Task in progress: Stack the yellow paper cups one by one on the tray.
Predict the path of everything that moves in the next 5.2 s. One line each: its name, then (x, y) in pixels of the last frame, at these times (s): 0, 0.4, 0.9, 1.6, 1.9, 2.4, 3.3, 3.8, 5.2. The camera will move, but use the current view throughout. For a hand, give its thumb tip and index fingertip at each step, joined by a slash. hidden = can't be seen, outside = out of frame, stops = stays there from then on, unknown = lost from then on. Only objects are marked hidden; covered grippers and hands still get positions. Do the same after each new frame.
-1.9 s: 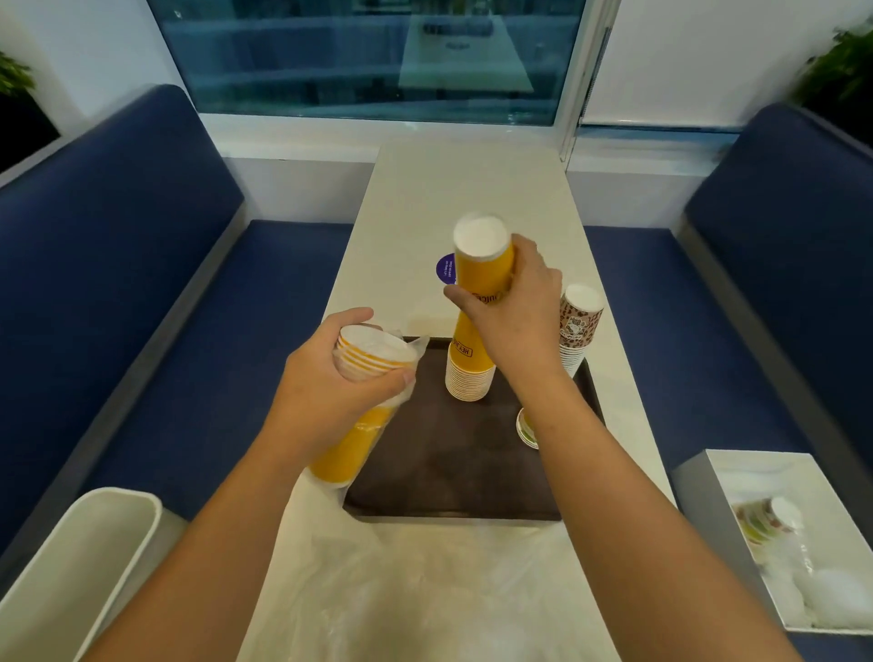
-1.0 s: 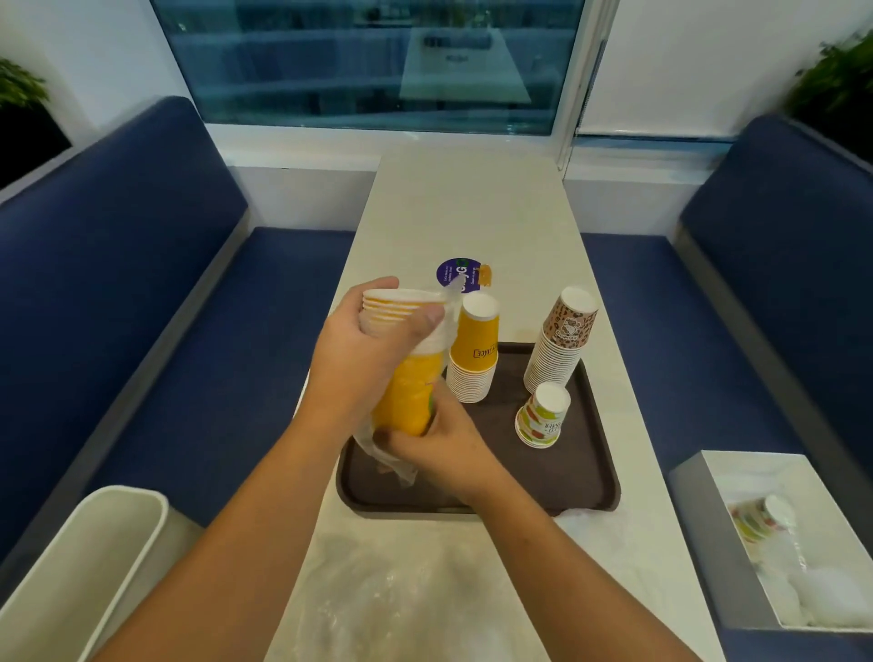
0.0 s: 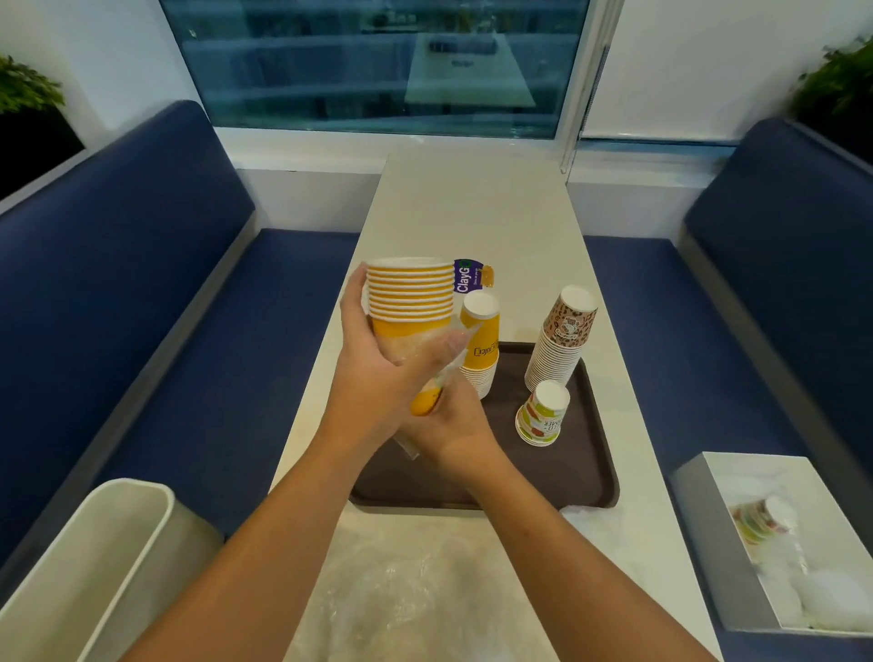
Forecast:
stack of yellow paper cups: (412, 325) (398, 364) (387, 389) (386, 361) (393, 360) (388, 367) (389, 373) (381, 360) (367, 377)
yellow paper cup: hidden hidden (424, 326) (488, 256) (478, 317) (479, 302) (479, 302) (479, 302) hidden
yellow paper cup: hidden hidden hidden hidden hidden hidden (421, 318) (486, 293) (462, 344)
clear plastic sleeve of the yellow cups: (423, 369) (387, 434) (388, 439) (388, 407) (391, 411) (384, 424) (385, 425) (377, 403) (365, 424)
left hand: (458, 328)/(377, 265) (443, 367)/(393, 295) (431, 397)/(390, 318) (422, 362)/(381, 294) (429, 360)/(388, 300) (431, 371)/(389, 303) (422, 390)/(391, 317) (410, 360)/(377, 299) (405, 380)/(369, 313)
right hand: (367, 400)/(393, 349) (446, 324)/(436, 309) (452, 312)/(436, 297) (462, 282)/(509, 252) (458, 341)/(501, 315) (419, 325)/(412, 337) (438, 367)/(391, 310) (456, 317)/(498, 291) (448, 304)/(478, 245)

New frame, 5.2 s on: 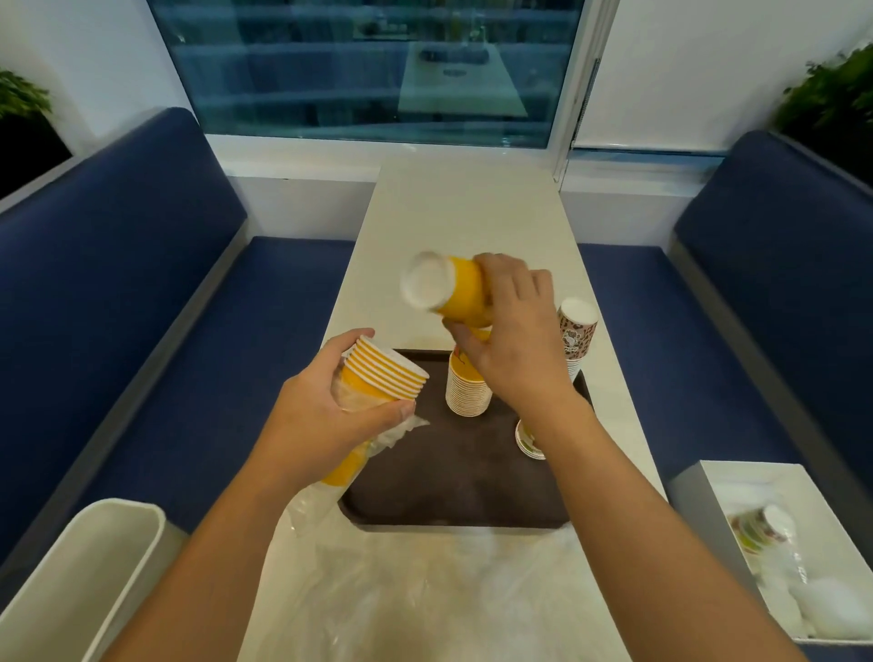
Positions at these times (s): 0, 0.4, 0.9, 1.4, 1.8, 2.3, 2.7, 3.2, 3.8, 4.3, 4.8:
stack of yellow paper cups: (370, 396) (387, 385) (386, 386) (383, 403) (384, 388) (396, 378) (400, 378) (401, 383) (400, 375) (394, 378) (383, 390)
yellow paper cup: (452, 288) (480, 328) (472, 360) (472, 360) (472, 360) hidden hidden hidden hidden hidden hidden
yellow paper cup: hidden hidden hidden (423, 348) (463, 288) (480, 328) (496, 307) (496, 307) (496, 307) hidden hidden
yellow paper cup: hidden hidden hidden hidden hidden hidden hidden (436, 328) (487, 313) (477, 334) hidden
clear plastic sleeve of the yellow cups: (368, 445) (381, 432) (389, 438) (381, 454) (383, 436) (393, 427) (395, 433) (396, 435) (398, 424) (391, 430) (385, 439)
left hand: (409, 399)/(371, 330) (420, 384)/(383, 319) (431, 387)/(393, 318) (422, 402)/(384, 336) (423, 391)/(386, 320) (430, 383)/(388, 322) (438, 389)/(402, 320) (437, 394)/(404, 327) (432, 380)/(395, 316) (432, 381)/(390, 316) (421, 395)/(382, 330)
right hand: (451, 320)/(481, 260) (455, 354)/(493, 334) (421, 351)/(416, 362) (437, 352)/(422, 295) (471, 324)/(483, 259) (456, 363)/(505, 327) (431, 347)/(423, 365) (453, 366)/(415, 310) (457, 333)/(496, 316) (451, 319)/(464, 297) (441, 343)/(414, 298)

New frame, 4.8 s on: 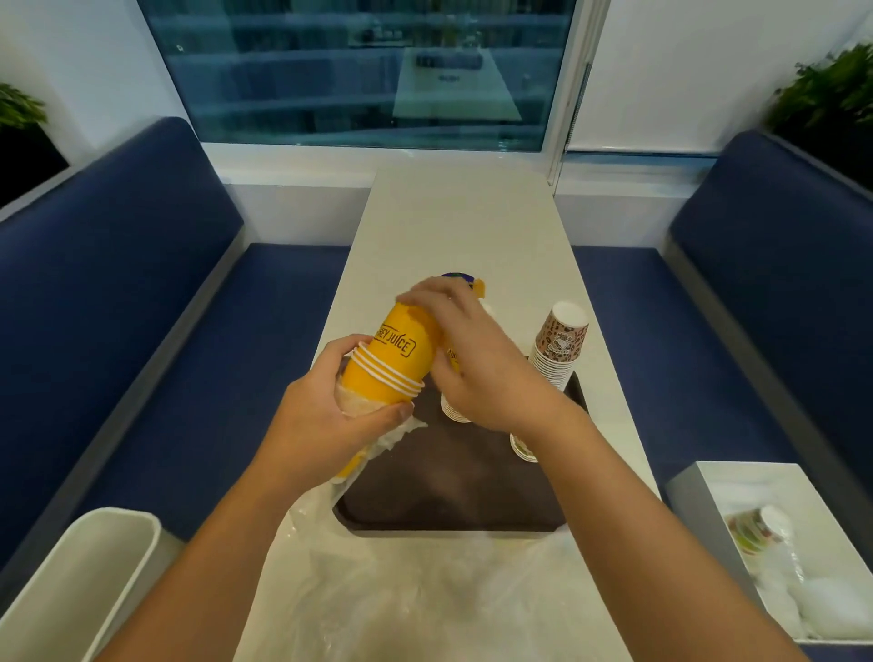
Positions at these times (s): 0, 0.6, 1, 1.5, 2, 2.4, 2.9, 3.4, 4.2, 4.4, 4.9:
stack of yellow paper cups: (372, 396) (385, 378) (388, 381) (384, 398) (388, 393) (389, 384) (378, 391) (384, 400) hidden hidden hidden
yellow paper cup: (405, 341) (476, 324) (464, 359) (464, 359) (464, 359) hidden hidden hidden hidden hidden hidden
yellow paper cup: hidden hidden hidden (421, 339) (462, 282) (473, 331) (474, 327) hidden hidden hidden hidden
yellow paper cup: hidden hidden hidden hidden hidden hidden hidden (420, 350) (475, 327) stops
yellow paper cup: hidden hidden hidden hidden hidden hidden hidden hidden (384, 386) (379, 384) (384, 351)
clear plastic sleeve of the yellow cups: (375, 445) (387, 420) (384, 432) (382, 452) (387, 440) (387, 429) (377, 447) (379, 457) (370, 440) (362, 456) (360, 460)
left hand: (411, 401)/(371, 336) (420, 377)/(375, 313) (424, 381)/(382, 322) (426, 395)/(391, 337) (422, 388)/(380, 327) (426, 384)/(382, 330) (427, 391)/(382, 336) (424, 403)/(389, 341) (421, 386)/(378, 321) (420, 380)/(381, 314) (409, 387)/(373, 338)
right hand: (430, 348)/(403, 304) (449, 350)/(489, 326) (456, 325)/(481, 304) (440, 307)/(428, 318) (456, 324)/(477, 255) (445, 359)/(490, 324) (404, 361)/(399, 373) (451, 366)/(401, 312) (454, 317)/(476, 294) (384, 366)/(380, 362) (418, 387)/(364, 307)

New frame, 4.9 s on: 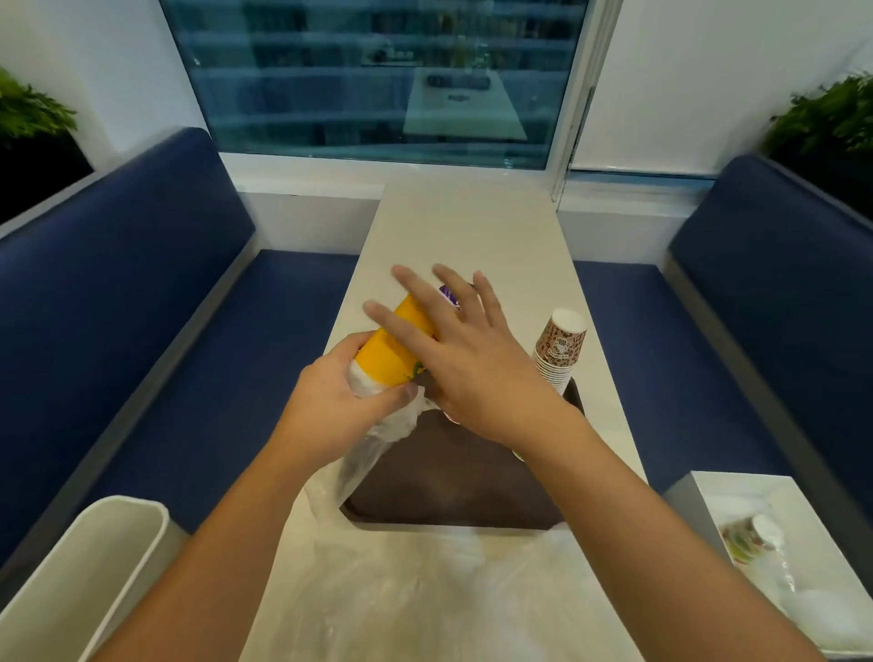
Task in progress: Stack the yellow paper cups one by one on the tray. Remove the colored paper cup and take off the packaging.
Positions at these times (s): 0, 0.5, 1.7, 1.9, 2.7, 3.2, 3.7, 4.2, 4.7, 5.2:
yellow paper cup: (394, 345) (474, 319) (475, 332) stops
clear plastic sleeve of the yellow cups: (372, 440) (383, 426) (482, 499) (493, 528) (481, 620) (457, 623) (483, 615) stops
stack of colorful fruit-print cups: (749, 539) (749, 539) (749, 539) (749, 539) (749, 539) (749, 539) (749, 539) (749, 539) (752, 544) outside
left hand: (417, 379)/(385, 333) (425, 376)/(396, 327) (349, 520)/(345, 512) (392, 547)/(388, 541) (425, 626)/(418, 552) (413, 625)/(411, 564) (461, 591)/(444, 556) (764, 535)/(754, 487) (776, 517)/(751, 516) (800, 516)/(775, 527)
right hand: (425, 380)/(378, 302) (449, 335)/(490, 302) (667, 478)/(672, 451) (488, 570)/(525, 466) (417, 615)/(433, 552) (507, 616)/(514, 559) (547, 594)/(554, 557) (841, 560)/outside (743, 542)/(770, 502) outside

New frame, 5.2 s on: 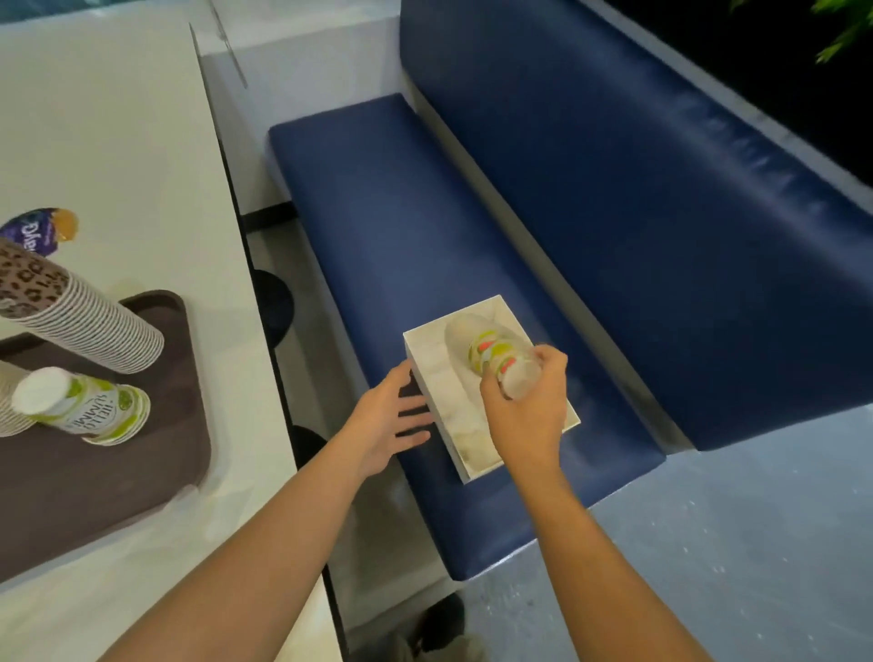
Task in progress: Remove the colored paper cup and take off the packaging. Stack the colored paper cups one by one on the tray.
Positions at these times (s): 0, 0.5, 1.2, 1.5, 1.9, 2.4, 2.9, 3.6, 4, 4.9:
stack of colorful fruit-print cups: (494, 355) (365, 370) outside outside outside outside outside outside outside outside
clear plastic sleeve of the colorful cups: (491, 352) (371, 378) outside outside outside outside hidden outside outside outside
left hand: (419, 362)/(419, 378) (399, 331)/(397, 316) outside outside outside outside unknown
right hand: (483, 369)/(526, 346) (337, 488)/(431, 403) outside outside outside outside outside outside outside outside

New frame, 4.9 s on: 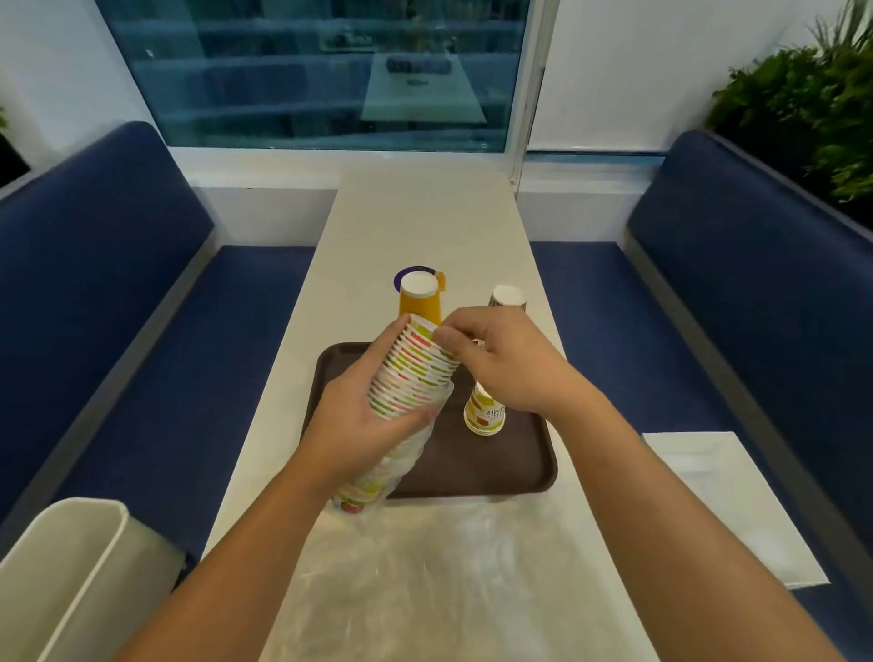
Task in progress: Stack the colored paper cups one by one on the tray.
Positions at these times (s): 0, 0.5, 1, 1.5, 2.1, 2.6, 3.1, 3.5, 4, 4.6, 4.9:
stack of colorful fruit-print cups: (400, 396) (394, 386) (399, 408) (404, 414) (392, 412) (396, 411) (401, 418) (409, 419) (402, 416) stops
clear plastic sleeve of the colorful cups: (389, 453) (382, 437) (388, 456) (391, 468) (381, 463) (383, 462) (378, 478) (390, 477) (384, 469) (386, 463) (382, 469)
colorful fruit-print paper cup: hidden (505, 297) (473, 388) (475, 391) (475, 391) hidden hidden hidden hidden hidden hidden
colorful fruit-print paper cup: hidden hidden hidden hidden (505, 333) (478, 399) (474, 407) (474, 407) (474, 407) hidden hidden
colorful fruit-print paper cup: hidden hidden hidden hidden hidden hidden (441, 358) (442, 370) (459, 358) (472, 401) (471, 396)
left hand: (442, 399)/(407, 314) (427, 393)/(402, 313) (426, 415)/(405, 350) (439, 429)/(418, 348) (427, 424)/(404, 348) (428, 424)/(402, 354) (436, 437)/(418, 353) (445, 433)/(429, 346) (436, 427)/(422, 344) (430, 429)/(405, 357) (429, 433)/(406, 361)
right hand: (441, 327)/(442, 349) (499, 330)/(511, 274) (455, 408)/(485, 376) (453, 373)/(448, 375) (485, 356)/(517, 315) (468, 395)/(502, 365) (465, 347)/(449, 347) (460, 357)/(440, 347) (479, 379)/(469, 327) (455, 420)/(484, 393) (469, 379)/(495, 356)

